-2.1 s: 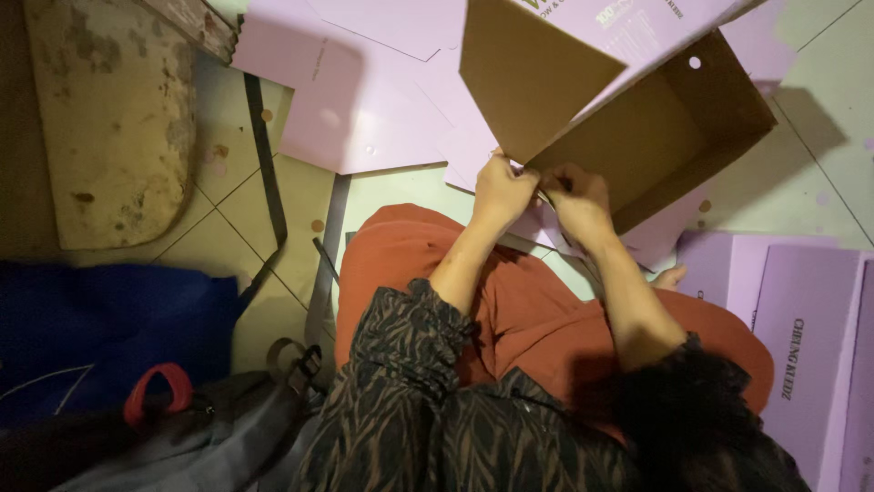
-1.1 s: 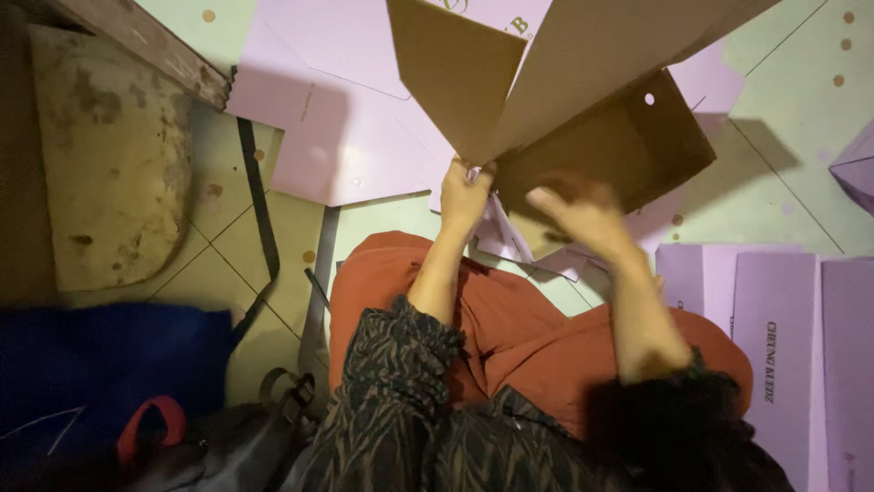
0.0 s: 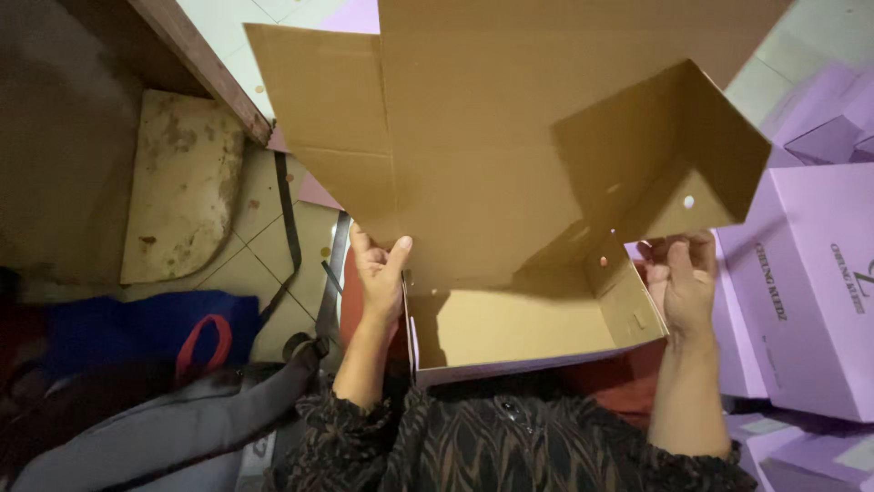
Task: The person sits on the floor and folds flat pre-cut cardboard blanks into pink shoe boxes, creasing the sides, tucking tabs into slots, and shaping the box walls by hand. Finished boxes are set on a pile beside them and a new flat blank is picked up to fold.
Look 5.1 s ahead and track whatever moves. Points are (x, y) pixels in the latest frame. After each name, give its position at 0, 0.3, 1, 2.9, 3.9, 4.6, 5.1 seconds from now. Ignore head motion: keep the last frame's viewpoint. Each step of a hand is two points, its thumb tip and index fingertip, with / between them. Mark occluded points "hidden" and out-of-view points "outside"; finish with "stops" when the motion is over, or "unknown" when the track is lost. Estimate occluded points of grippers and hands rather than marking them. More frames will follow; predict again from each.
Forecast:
pink shoe box with hinged lid: (533, 232) (536, 273) (565, 275) (681, 251) (557, 215) (547, 272) (541, 275)
left hand: (409, 238)/(378, 207) (411, 244)/(381, 208) (404, 265)/(408, 243) unknown
right hand: (676, 241)/(684, 232) (698, 276)/(704, 222) (717, 318)/(777, 239) (693, 352)/(704, 275) (716, 330)/(672, 257) (741, 273)/(689, 230) (728, 269)/(690, 226)

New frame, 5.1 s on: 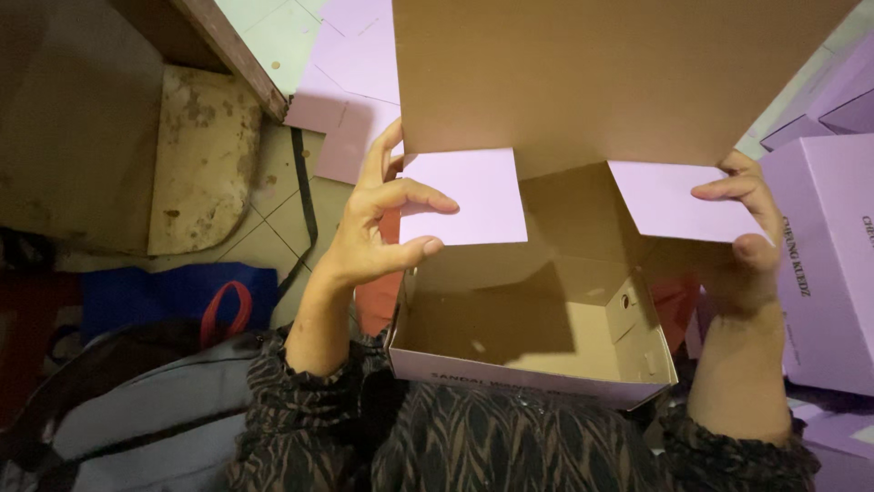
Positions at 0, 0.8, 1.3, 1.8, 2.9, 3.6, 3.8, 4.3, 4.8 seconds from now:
pink shoe box with hinged lid: (546, 246) (556, 285) (551, 274) (545, 291) (550, 294) (534, 302) (530, 289) (540, 279) (569, 281)
left hand: (436, 244)/(445, 209) (426, 155)/(412, 119) (438, 195)/(441, 177) (441, 201)/(433, 200) (443, 205)/(436, 195) (417, 286)/(404, 293) (410, 260)/(403, 265) (419, 202)/(419, 189) (460, 198)/(440, 149)
right hand: (746, 240)/(709, 196) (683, 147)/(647, 148) (635, 191)/(643, 180) (629, 202)/(636, 202) (645, 219)/(639, 206) (667, 310)/(678, 305) (677, 261)/(677, 259) (680, 189)/(674, 177) (702, 174)/(697, 161)

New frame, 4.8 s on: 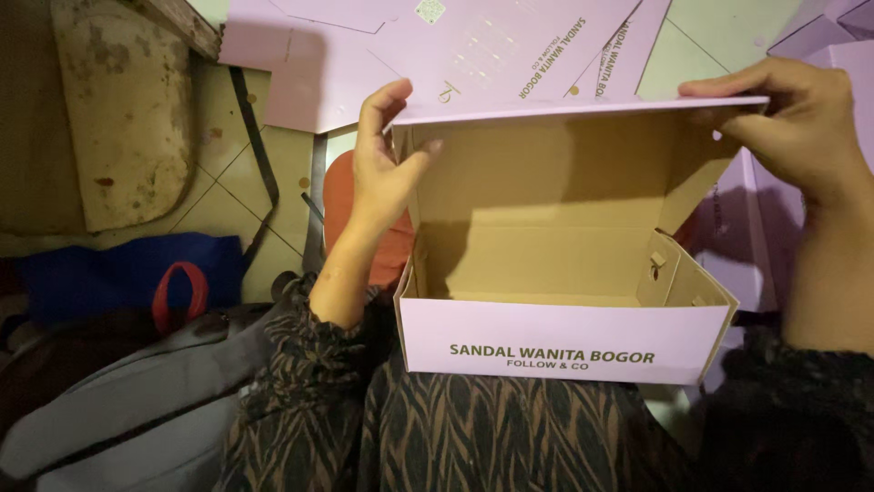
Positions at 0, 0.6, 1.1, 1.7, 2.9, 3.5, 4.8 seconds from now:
pink shoe box with hinged lid: (560, 239) (569, 245) (563, 252) (586, 245) (585, 256) (560, 320) (552, 324)
left hand: (434, 150)/(405, 90) (435, 211)/(423, 166) (423, 243)/(426, 198) (416, 236)/(420, 147) (413, 230)/(418, 162) (420, 298)/(416, 232) (391, 401)/(396, 243)
right hand: (713, 107)/(708, 92) (699, 242)/(687, 241) (691, 260)/(678, 260) (723, 242)/(728, 223) (693, 274)/(696, 244) (663, 278)/(650, 262) (638, 289)/(640, 253)

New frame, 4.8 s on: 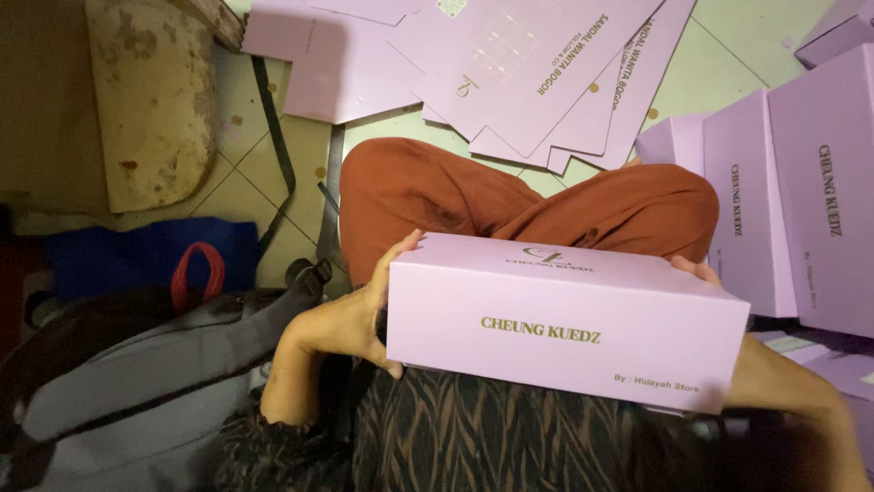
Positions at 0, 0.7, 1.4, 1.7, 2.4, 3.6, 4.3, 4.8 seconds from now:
pink shoe box with hinged lid: (563, 317) (594, 267) (626, 271) (637, 278) (638, 282) hidden outside outside
left hand: (401, 384)/(411, 230) (437, 268)/(456, 195) (478, 295)/(467, 193) (477, 339)/(462, 190) (519, 279)/(533, 306) (458, 268)/(471, 262) unknown
right hand: (650, 287)/(654, 251) (711, 319)/(704, 289) (732, 332)/(716, 293) (746, 322)/(738, 299) (756, 301)/(733, 295) unknown

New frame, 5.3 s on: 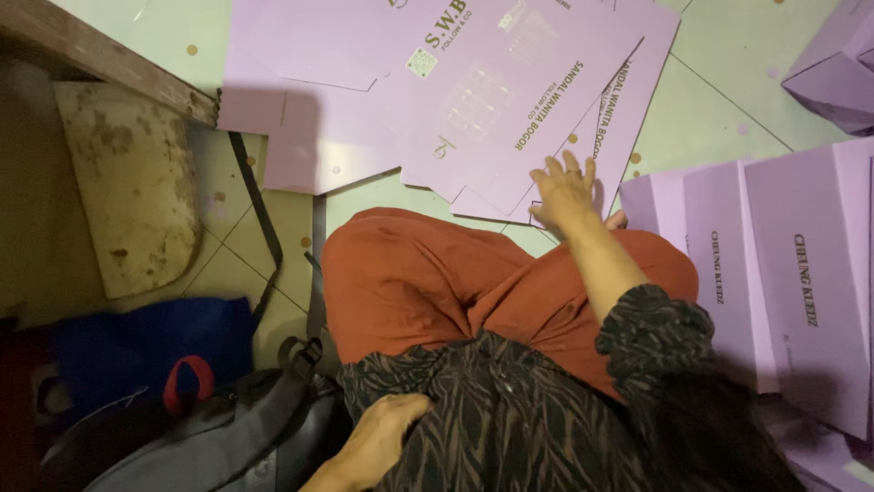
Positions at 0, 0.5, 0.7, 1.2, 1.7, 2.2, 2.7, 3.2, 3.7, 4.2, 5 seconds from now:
flat pink and brown cardboard box blank: (444, 44) (444, 44) (444, 44) (444, 44) (444, 44) (442, 49) (443, 37) (437, 36) (517, 51) (451, 60) (484, 67)
left hand: (415, 420)/(424, 415) (405, 421)/(411, 421) (392, 407)/(411, 388) outside/(503, 487) outside/(529, 425) (512, 413)/(522, 310) (446, 172)/(405, 168) (430, 158)/(409, 152) (508, 76)/(490, 6) (521, 200)/(541, 154) (488, 169)/(487, 166)
right hand: (531, 211)/(533, 172) (506, 219)/(508, 177) (505, 216)/(508, 178) (503, 216)/(507, 189) (507, 214)/(508, 191) (495, 217)/(505, 188) (499, 207)/(503, 184) (489, 197)/(489, 183) (507, 215)/(560, 106) (589, 166)/(598, 149) (501, 179)/(510, 172)

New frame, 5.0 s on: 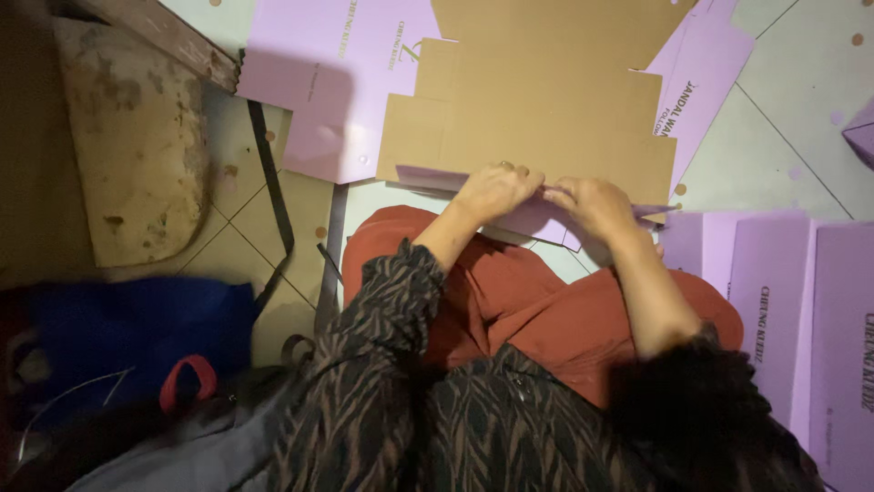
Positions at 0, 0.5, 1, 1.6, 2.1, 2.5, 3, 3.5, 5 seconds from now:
flat pink and brown cardboard box blank: (539, 68) (543, 49) (546, 43) (561, 63) (564, 88) (557, 91) (559, 120) (540, 122) (531, 184)
left hand: (531, 183)/(531, 179) (539, 149)/(539, 106) (535, 142)/(538, 99) (588, 181)/(600, 175) (589, 199)/(598, 190) (511, 187)/(438, 153) (512, 199)/(393, 147) (493, 209)/(472, 203) (418, 249)/(410, 198)
right hand: (544, 196)/(552, 188) (534, 162)/(562, 118) (535, 156)/(555, 118) (699, 168)/(738, 160) (595, 205)/(605, 193) (652, 208)/(667, 195) (670, 242)/(651, 234) (699, 213)/(665, 215) (634, 251)/(646, 220)

